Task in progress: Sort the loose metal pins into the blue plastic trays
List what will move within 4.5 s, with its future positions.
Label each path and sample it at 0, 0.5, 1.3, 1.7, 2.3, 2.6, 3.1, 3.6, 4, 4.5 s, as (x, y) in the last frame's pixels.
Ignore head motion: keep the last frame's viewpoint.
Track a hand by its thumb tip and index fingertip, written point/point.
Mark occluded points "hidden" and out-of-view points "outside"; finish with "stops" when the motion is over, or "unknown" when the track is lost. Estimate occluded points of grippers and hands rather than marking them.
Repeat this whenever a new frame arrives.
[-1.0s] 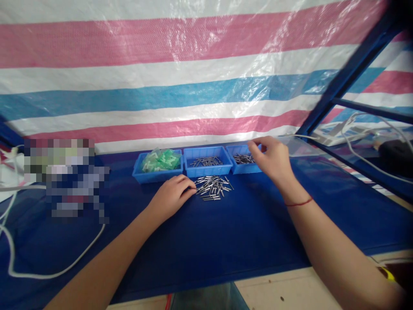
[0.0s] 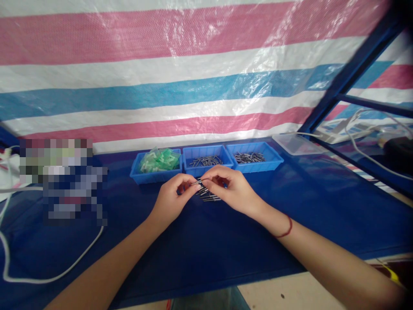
silver metal pin: hidden hidden hidden (199, 183) (200, 182) (200, 181) (222, 155) hidden hidden hidden
left hand: (198, 186)/(196, 186) (197, 185)/(195, 183) (193, 189)/(194, 192) (196, 186)/(198, 187) (199, 188)/(199, 188) (196, 186)/(195, 186) (198, 193)/(198, 187) (195, 192)/(194, 196) (193, 187)/(193, 189) (196, 186)/(197, 179)
right hand: (204, 182)/(202, 183) (211, 174)/(209, 178) (232, 156)/(229, 161) (202, 186)/(201, 187) (204, 183)/(202, 184) (204, 184)/(202, 184) (230, 157)/(226, 159) (252, 145)/(250, 145) (206, 191)/(204, 192) (205, 188)/(203, 189)

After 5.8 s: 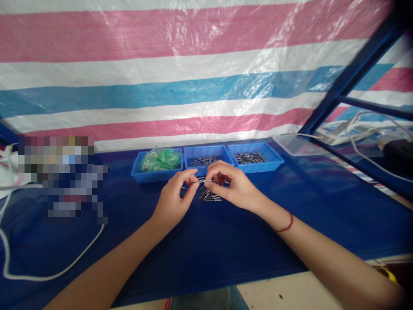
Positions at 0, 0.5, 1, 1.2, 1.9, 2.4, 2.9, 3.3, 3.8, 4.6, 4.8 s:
silver metal pin: (204, 181) (240, 150) hidden hidden hidden hidden hidden hidden hidden hidden hidden
silver metal pin: hidden hidden hidden hidden (199, 184) (202, 184) (203, 180) (241, 150) hidden hidden hidden
left hand: (196, 184)/(196, 172) (194, 189)/(196, 185) (190, 188)/(191, 191) (194, 184)/(195, 187) (197, 182)/(201, 185) (199, 187)/(200, 186) (194, 181)/(195, 181) (197, 188)/(199, 185) (197, 186)/(196, 189) (196, 188)/(195, 190) (197, 183)/(198, 181)
right hand: (208, 184)/(208, 182) (243, 148)/(242, 150) (244, 149)/(242, 150) (219, 169)/(216, 172) (200, 192)/(199, 195) (201, 191)/(202, 192) (207, 183)/(208, 184) (245, 148)/(242, 151) (232, 157)/(230, 155) (204, 189)/(204, 191) (205, 184)/(203, 187)

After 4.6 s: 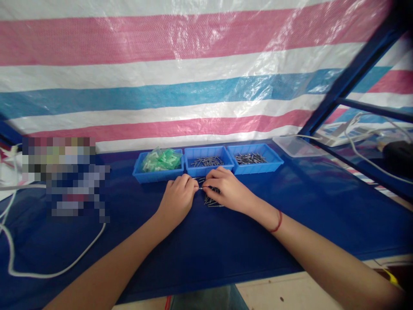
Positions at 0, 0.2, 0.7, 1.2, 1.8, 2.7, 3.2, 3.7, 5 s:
silver metal pin: (201, 188) (202, 182) (201, 181) (200, 179) (238, 152) hidden hidden hidden hidden
silver metal pin: hidden hidden hidden hidden hidden hidden (206, 193) (203, 183) (204, 182)
left hand: (197, 188)/(196, 190) (198, 184)/(199, 181) (199, 184)/(200, 183) (198, 184)/(201, 180) (208, 197)/(210, 189) (202, 194)/(200, 196) (201, 193)/(201, 194) (200, 187)/(198, 183) (197, 184)/(198, 185)
right hand: (205, 189)/(204, 191) (206, 184)/(204, 187) (205, 184)/(198, 186) (206, 184)/(201, 183) (240, 151)/(238, 153) (218, 184)/(217, 186) (211, 195)/(210, 197) (209, 185)/(208, 188) (206, 185)/(208, 186)

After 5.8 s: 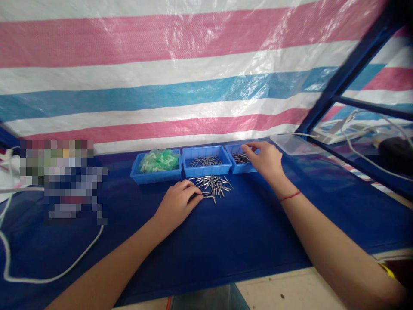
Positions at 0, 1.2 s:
left hand: (202, 197)/(202, 197) (198, 187)/(196, 188)
right hand: (245, 146)/(246, 148) (204, 182)/(203, 183)

